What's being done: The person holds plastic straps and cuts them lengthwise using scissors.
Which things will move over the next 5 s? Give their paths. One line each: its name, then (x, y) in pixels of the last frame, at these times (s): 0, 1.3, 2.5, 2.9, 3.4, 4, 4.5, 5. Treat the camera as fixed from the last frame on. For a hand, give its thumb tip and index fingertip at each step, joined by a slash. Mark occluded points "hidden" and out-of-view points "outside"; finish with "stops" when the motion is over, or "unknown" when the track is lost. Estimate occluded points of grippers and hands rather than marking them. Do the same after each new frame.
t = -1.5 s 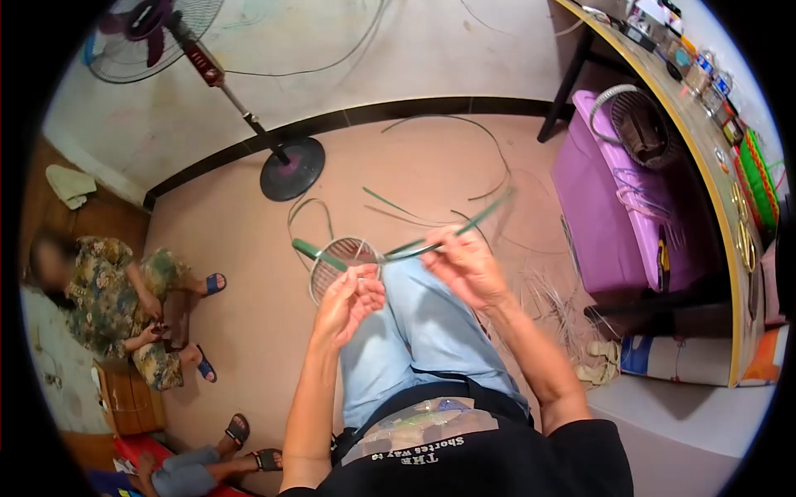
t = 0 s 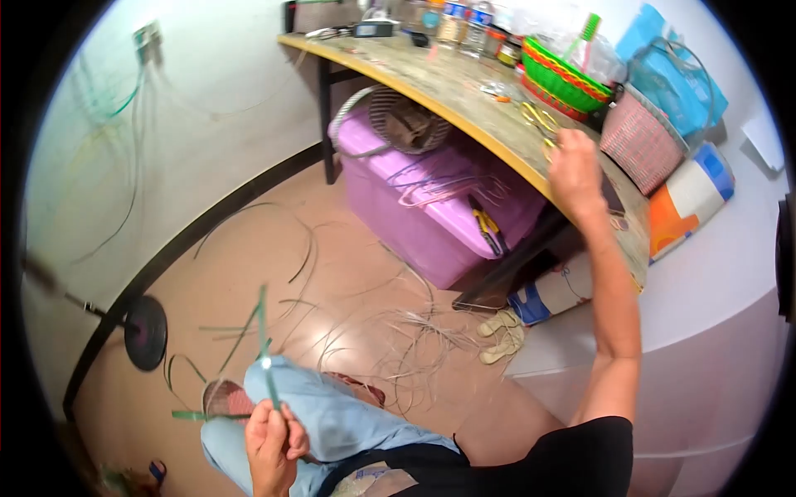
green plastic strap: (267, 367) (131, 439) (128, 422) (163, 423) (175, 359) (157, 391) (156, 381) (150, 368)
gold-handled scissors: (551, 148) (157, 465) (249, 303) (144, 366) (146, 304) (175, 401) (187, 379) (183, 372)
left hand: (273, 409)/(287, 415) (131, 445)/(138, 436) (118, 446)/(120, 438) (161, 400)/(161, 388) (186, 397)/(197, 395) (138, 373)/(145, 370) (160, 380)/(162, 379) (166, 376)/(167, 374)
right hand: (562, 147)/(560, 140) (183, 466)/(182, 447) (281, 275)/(291, 277) (157, 365)/(164, 361) (161, 305)/(171, 300) (191, 418)/(196, 408) (185, 396)/(192, 394) (178, 383)/(185, 387)

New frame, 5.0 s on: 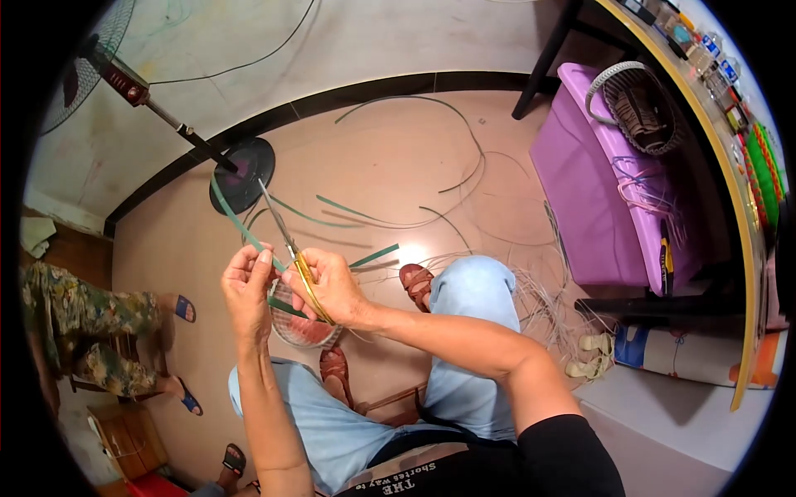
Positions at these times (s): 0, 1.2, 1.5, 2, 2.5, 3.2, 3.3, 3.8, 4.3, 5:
green plastic strap: (246, 234) (229, 252) (238, 252) (218, 259) (217, 258) (217, 254) (219, 251) (220, 245) (218, 248) (225, 244)
gold-handled scissors: (295, 253) (310, 285) (316, 281) (319, 318) (325, 320) stops
left hand: (266, 252)/(269, 248) (236, 257)/(248, 265) (259, 268)/(268, 277) (240, 273)/(248, 284) (240, 273)/(249, 284) (244, 272)/(252, 285) (245, 270)/(253, 283) (245, 266)/(252, 276) (233, 261)/(244, 267) (241, 255)/(252, 263)
right hand: (285, 271)/(292, 279) (296, 303)/(308, 317) (297, 303)/(305, 310) (310, 336)/(329, 342) (313, 340)/(346, 344) (314, 338)/(352, 342) (312, 335)/(351, 341) (310, 328)/(350, 335) (310, 330)/(351, 337) (304, 326)/(341, 335)

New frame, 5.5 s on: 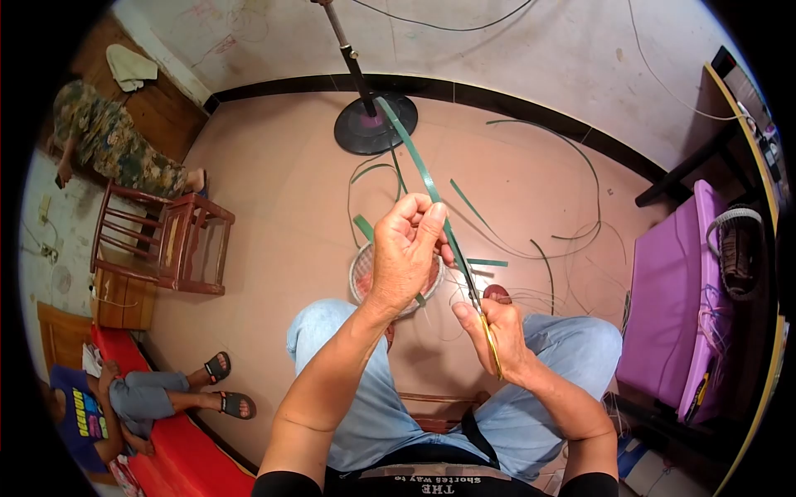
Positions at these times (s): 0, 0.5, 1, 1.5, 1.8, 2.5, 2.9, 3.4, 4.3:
green plastic strap: (428, 181) (434, 175) (437, 176) (437, 181) (433, 181) (439, 178) (442, 191) (438, 195) (445, 191)
left hand: (443, 207)/(446, 219) (452, 205)/(453, 213) (452, 207)/(454, 216) (452, 208)/(453, 218) (439, 189)/(442, 202) (454, 200)/(453, 211) (446, 197)/(449, 211) (446, 198)/(445, 212) (457, 207)/(459, 220)

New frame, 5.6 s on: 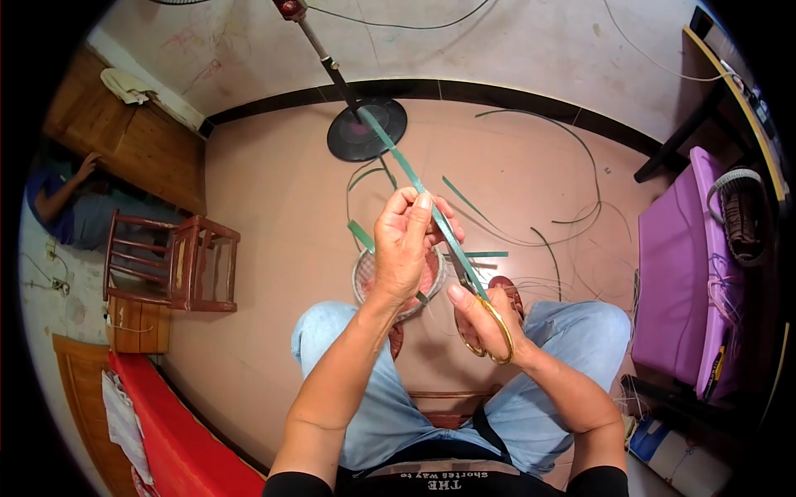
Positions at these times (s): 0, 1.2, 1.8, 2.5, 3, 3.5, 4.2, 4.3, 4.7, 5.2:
green plastic strap: (419, 189) (416, 189) (416, 191) (425, 197) (426, 197) (426, 199) (431, 201) (431, 201) (431, 204) (439, 207)

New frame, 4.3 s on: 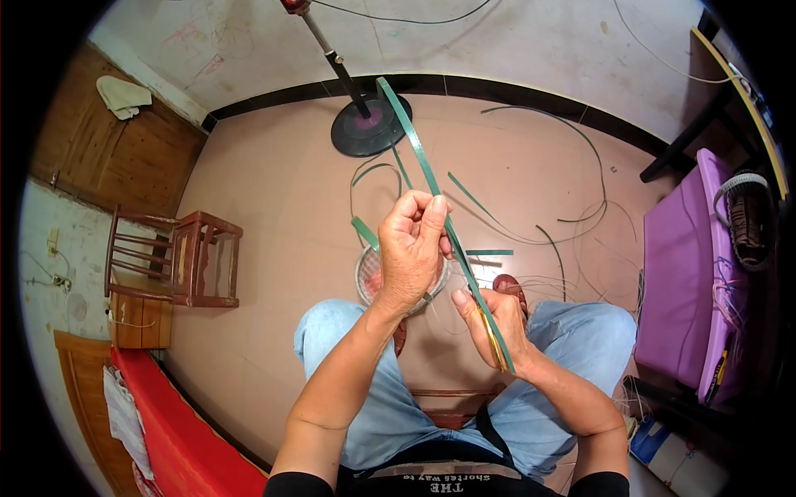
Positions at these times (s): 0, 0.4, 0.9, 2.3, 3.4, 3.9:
green plastic strap: (438, 199) (438, 203) (446, 205) (447, 211) (453, 218) (452, 217)

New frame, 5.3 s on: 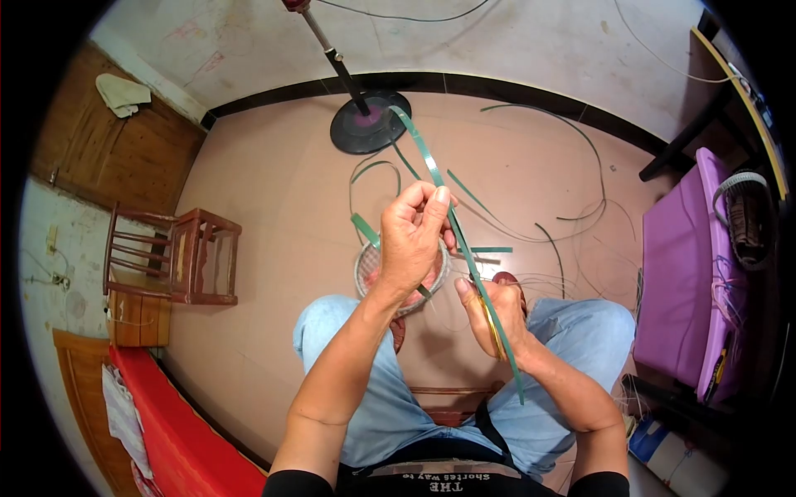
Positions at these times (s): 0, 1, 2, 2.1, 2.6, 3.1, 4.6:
green plastic strap: (450, 212) (451, 217) (453, 221) (453, 221) (457, 225) (456, 224) (451, 229)
left hand: (446, 187)/(453, 206) (445, 185)/(449, 204) (447, 186)/(453, 206) (445, 186)/(453, 207) (446, 186)/(452, 206) (447, 187)/(456, 207) (434, 176)/(443, 195)

